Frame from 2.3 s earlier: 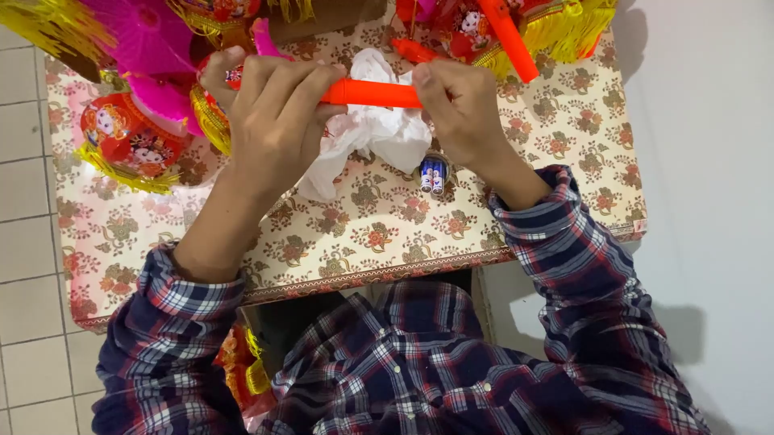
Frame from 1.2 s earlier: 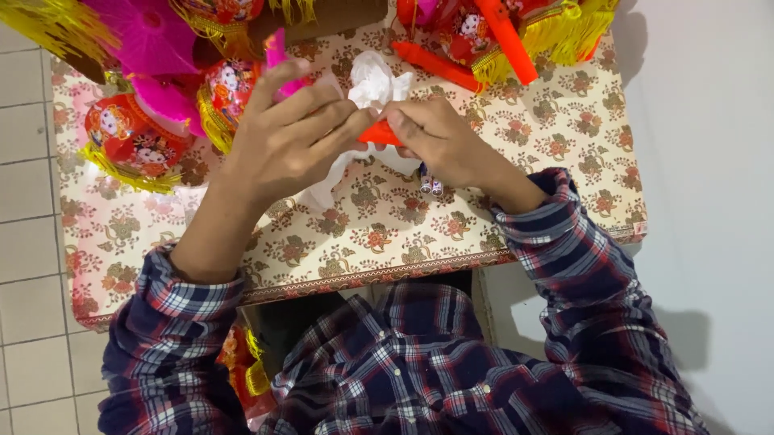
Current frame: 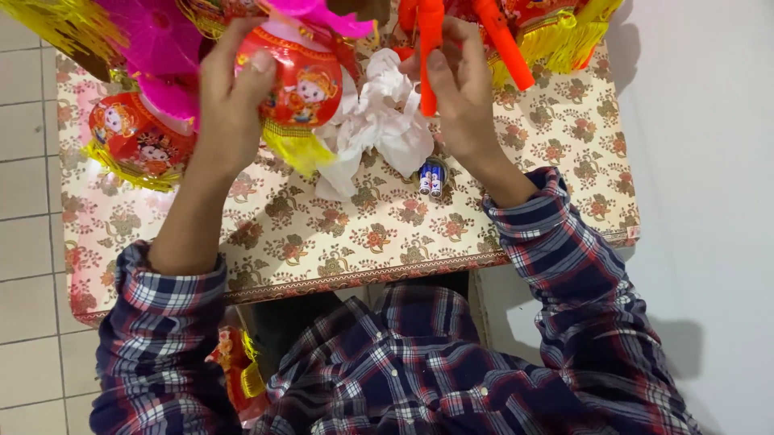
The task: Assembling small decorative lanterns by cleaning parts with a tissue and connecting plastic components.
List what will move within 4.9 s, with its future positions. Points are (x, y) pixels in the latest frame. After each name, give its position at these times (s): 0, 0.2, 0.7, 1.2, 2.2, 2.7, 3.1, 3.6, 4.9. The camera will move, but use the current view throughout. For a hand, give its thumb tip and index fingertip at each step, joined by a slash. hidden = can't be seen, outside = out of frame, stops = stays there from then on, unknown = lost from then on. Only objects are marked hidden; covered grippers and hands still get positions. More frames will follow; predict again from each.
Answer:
red lantern with pink roof and yellow fringe: (294, 75) (303, 80) (278, 76) (261, 56) (357, 106) (380, 114) (355, 96) (356, 100) (346, 91)
orange plastic lantern handle: (429, 54) (416, 43) (365, 55) (323, 9) hidden hidden hidden hidden hidden
crumpled white tissue: (387, 109) (387, 109) (367, 113) (364, 115) (408, 99) (450, 71) (383, 133) (415, 116) (402, 114)
left hand: (263, 54)/(272, 25) (255, 59)/(305, 52) (204, 56)/(283, 31) (193, 59)/(253, 23) (366, 152)/(357, 88) (386, 174)/(373, 96) (384, 140)/(351, 75) (371, 147)/(321, 46) (347, 124)/(331, 55)
right hand: (430, 53)/(429, 25) (418, 58)/(415, 28) (340, 134)/(374, 54) (377, 101)/(372, 91) (405, 133)/(425, 86) (455, 79)/(450, 56) (391, 151)/(394, 126) (426, 109)/(428, 83) (396, 109)/(415, 70)

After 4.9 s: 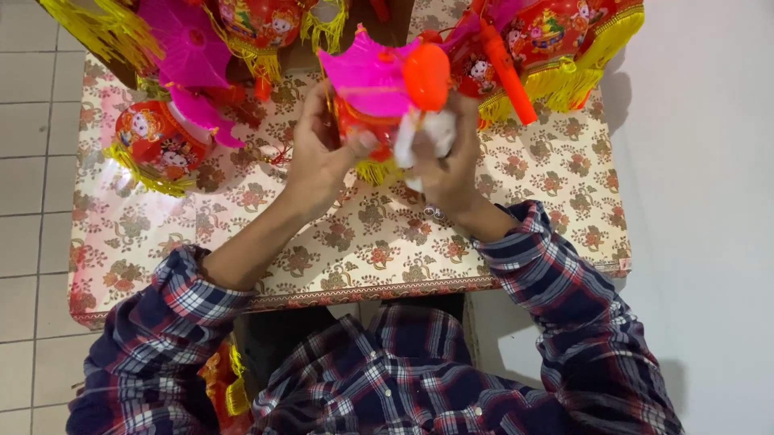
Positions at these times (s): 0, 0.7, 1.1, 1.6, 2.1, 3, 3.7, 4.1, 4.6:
red lantern with pink roof and yellow fringe: (373, 111) (376, 117) (373, 118) (395, 124) (400, 117) (397, 127) (328, 86) (359, 117) (600, 156)
orange plastic lantern handle: hidden (447, 83) (442, 78) (448, 74) (467, 67) (353, 183) (220, 123) (309, 114) (418, 103)
crumpled white tissue: (427, 135) (431, 139) (427, 137) (451, 126) (455, 121) (445, 127) (399, 105) hidden hidden
left hand: (370, 141)/(354, 79) (390, 169)/(369, 92) (373, 145)/(362, 85) (364, 154)/(355, 94) (366, 136)/(392, 114) (365, 137)/(381, 110) (308, 108)/(286, 26) (322, 147)/(319, 79) (405, 90)/(392, 76)
right hand: (411, 132)/(431, 98) (422, 136)/(427, 113) (421, 137)/(428, 112) (448, 122)/(444, 91) (450, 106)/(448, 79) (446, 120)/(430, 115) (386, 136)/(413, 60) (383, 150)/(395, 71) (591, 160)/(669, 82)

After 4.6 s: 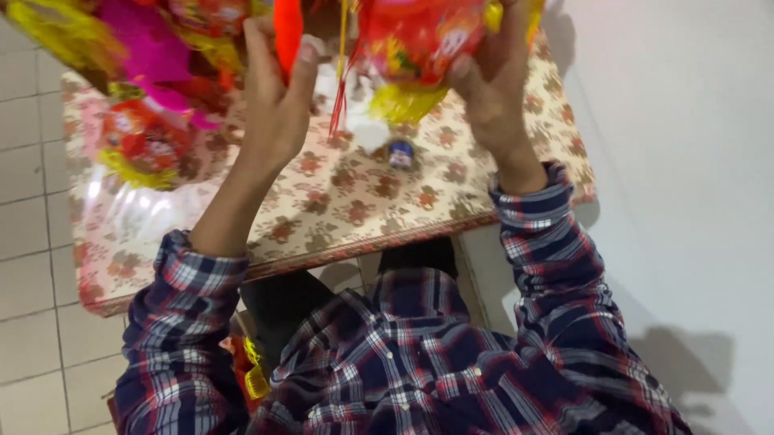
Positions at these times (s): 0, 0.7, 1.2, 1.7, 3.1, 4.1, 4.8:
red lantern with pink roof and yellow fringe: (421, 36) (538, 58) (527, 61) (501, 64) stops
orange plastic lantern handle: (288, 30) (507, 71) (490, 95) (480, 92) stops
red lantern with pink roof and yellow fringe: (148, 133) (148, 133) (148, 133) (148, 133) (195, 207) (158, 148) (158, 148)
orange plastic lantern handle: hidden hidden hidden hidden (287, 188) (316, 115) (331, 107)
left hand: (306, 45)/(296, 39) (519, 77)/(504, 98) (467, 99)/(473, 109) (273, 103)/(268, 115) (207, 252)/(164, 174) (191, 160)/(113, 94) (315, 112)/(303, 112)
right hand: (462, 67)/outside (529, 71)/(559, 45) (523, 63)/(548, 32) (356, 107)/(348, 76) (262, 206)/(247, 199) (324, 115)/(317, 103) (338, 105)/(332, 88)

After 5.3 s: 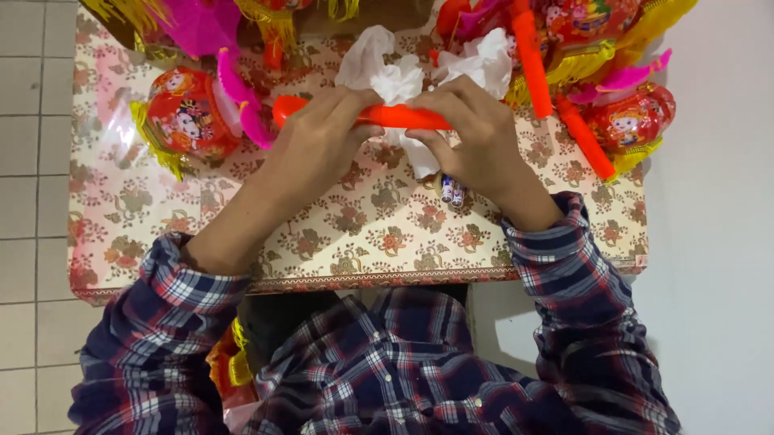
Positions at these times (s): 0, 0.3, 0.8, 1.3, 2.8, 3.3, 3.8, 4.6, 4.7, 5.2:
orange plastic lantern handle: (402, 117) (396, 120) (397, 117) (392, 115) (369, 126) (381, 138) (389, 147) stops
pair of blue and white batteries: (452, 190) (452, 190) (452, 190) (452, 190) (454, 169) (450, 134) (429, 147) (425, 141) (421, 143) (373, 135)
left hand: (379, 124)/(377, 104) (374, 123)/(377, 106) (370, 118)/(377, 102) (377, 119)/(375, 101) (385, 128)/(394, 92) (401, 147)/(405, 103) (403, 154)/(413, 117) (405, 163)/(414, 123) (404, 163)/(416, 127) (403, 166)/(396, 129)
right hand: (406, 127)/(416, 101) (411, 125)/(407, 105) (413, 122)/(409, 105) (412, 121)/(408, 98) (444, 188)/(435, 177) (455, 130)/(472, 101) (436, 149)/(445, 126) (437, 136)/(447, 124) (424, 148)/(431, 137) (384, 182)/(400, 129)

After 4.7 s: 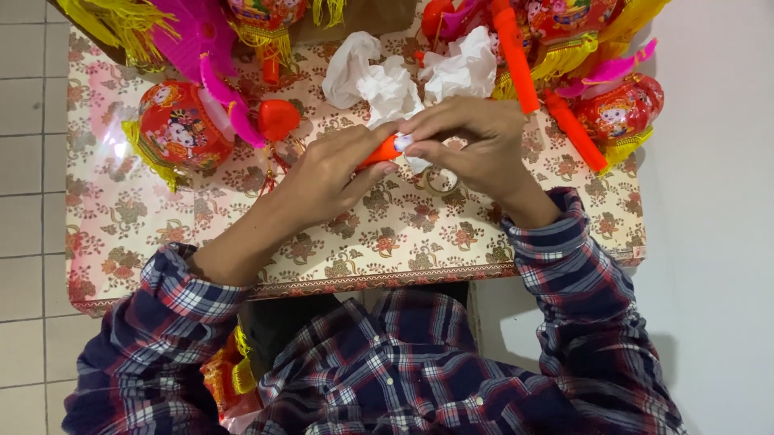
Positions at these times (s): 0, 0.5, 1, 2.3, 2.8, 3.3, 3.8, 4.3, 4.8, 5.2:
orange plastic lantern handle: (379, 151) (371, 151) (447, 94) (393, 144) (396, 132) (399, 125) (399, 133) (393, 127) (388, 124) (395, 147)
pair of blue and white batteries: (402, 143) (354, 136) (436, 60) hidden hidden hidden hidden hidden hidden hidden
left hand: (391, 164)/(401, 128) (386, 166)/(378, 130) (346, 173)/(339, 149) (373, 154)/(379, 131) (371, 145)/(363, 125) (353, 119)/(350, 108) (373, 141)/(369, 127) (365, 133)/(357, 118) (363, 130)/(353, 114) (381, 154)/(375, 136)
right hand: (409, 148)/(415, 137) (372, 184)/(384, 130) (435, 109)/(447, 78) (396, 145)/(398, 141) (404, 145)/(408, 124) (402, 143)/(410, 110) (432, 107)/(428, 143) (410, 126)/(406, 127) (398, 130)/(398, 109) (420, 117)/(419, 168)

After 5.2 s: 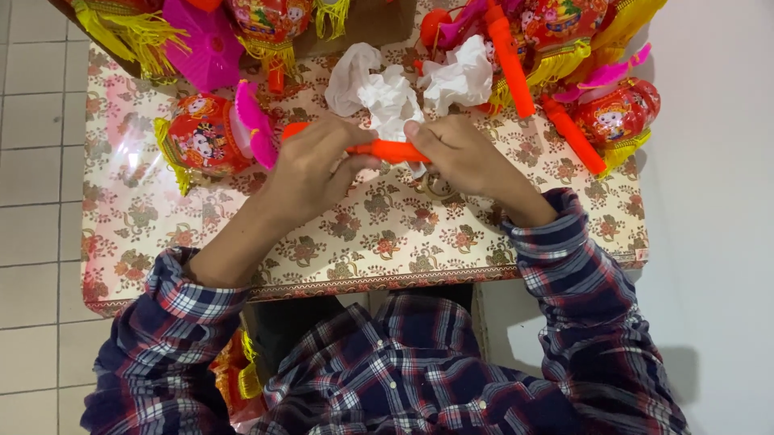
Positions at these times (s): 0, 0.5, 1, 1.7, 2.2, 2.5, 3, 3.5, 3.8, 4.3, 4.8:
red lantern with pink roof and yellow fringe: (212, 134) (212, 134) (212, 134) (337, 131) (339, 134) (337, 136) (339, 136) (330, 132) (276, 113) (249, 143) (242, 139)
orange plastic lantern handle: (394, 151) (387, 150) (404, 104) (460, 82) (462, 77) (464, 80) (459, 87) (445, 94) (430, 106) (407, 133) (397, 145)
left hand: (382, 158)/(376, 141) (367, 155)/(362, 143) (251, 161)/(210, 111) (305, 140)/(311, 94) (302, 142)/(318, 100) (307, 139)/(319, 102) (296, 149)/(320, 98) (321, 153)/(304, 89) (299, 159)/(244, 77) (268, 180)/(232, 113) (389, 174)/(375, 127)
right hand: (418, 122)/(419, 171) (396, 145)/(388, 161) (419, 107)/(399, 96) (468, 89)/(435, 66) (475, 89)/(438, 89) (479, 89)/(443, 101) (476, 94)/(442, 116) (453, 89)/(424, 109) (433, 116)/(425, 101) (415, 141)/(409, 127) (401, 150)/(400, 134)

